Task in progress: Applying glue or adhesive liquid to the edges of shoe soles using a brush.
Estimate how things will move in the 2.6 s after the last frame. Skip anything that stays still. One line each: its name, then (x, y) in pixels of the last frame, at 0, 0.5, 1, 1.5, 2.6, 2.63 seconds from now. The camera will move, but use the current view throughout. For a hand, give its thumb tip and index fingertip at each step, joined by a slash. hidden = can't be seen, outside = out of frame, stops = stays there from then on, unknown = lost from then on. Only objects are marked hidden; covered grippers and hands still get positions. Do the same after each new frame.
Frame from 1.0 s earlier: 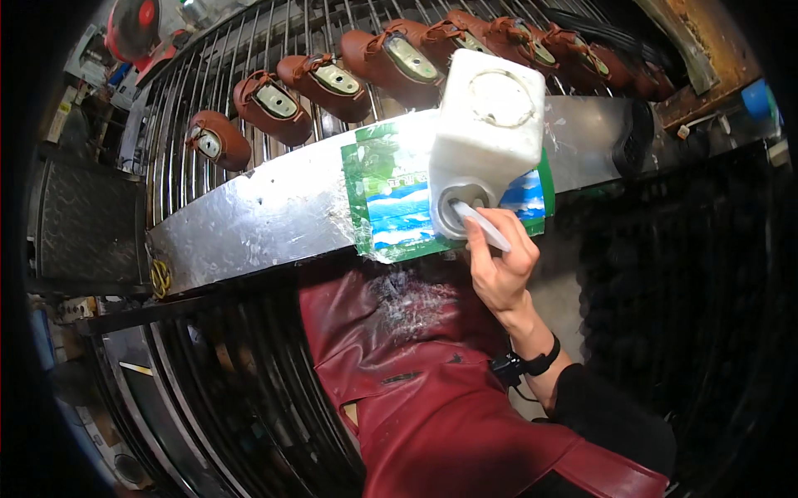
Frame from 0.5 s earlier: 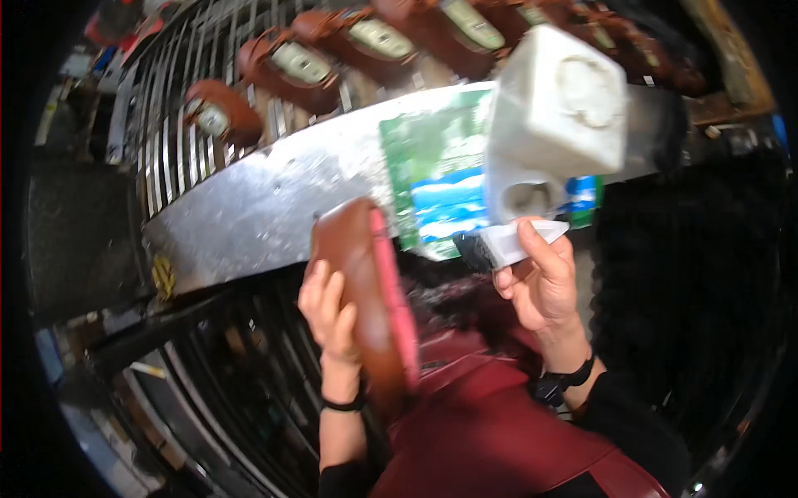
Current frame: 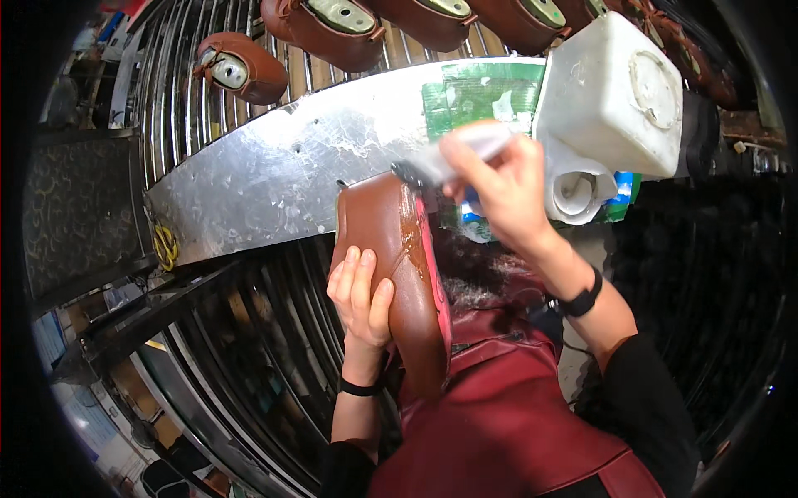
white-handled glue brush: (449, 156) (495, 386) (542, 378) (580, 293) (573, 219) (573, 238)
brown leather shoe: (399, 274) (404, 278) (415, 271) (390, 191) (441, 289) (440, 290)
left hand: (390, 282)/(386, 277) (391, 269)/(385, 258) (410, 254)/(388, 223) (394, 216)/(360, 133) (407, 337)/(392, 271) (406, 336)/(392, 268)
right hand: (449, 149)/(446, 153) (493, 388)/(488, 379) (534, 384)/(534, 369) (573, 312)/(580, 293) (601, 207)/(585, 217) (596, 222)/(581, 232)

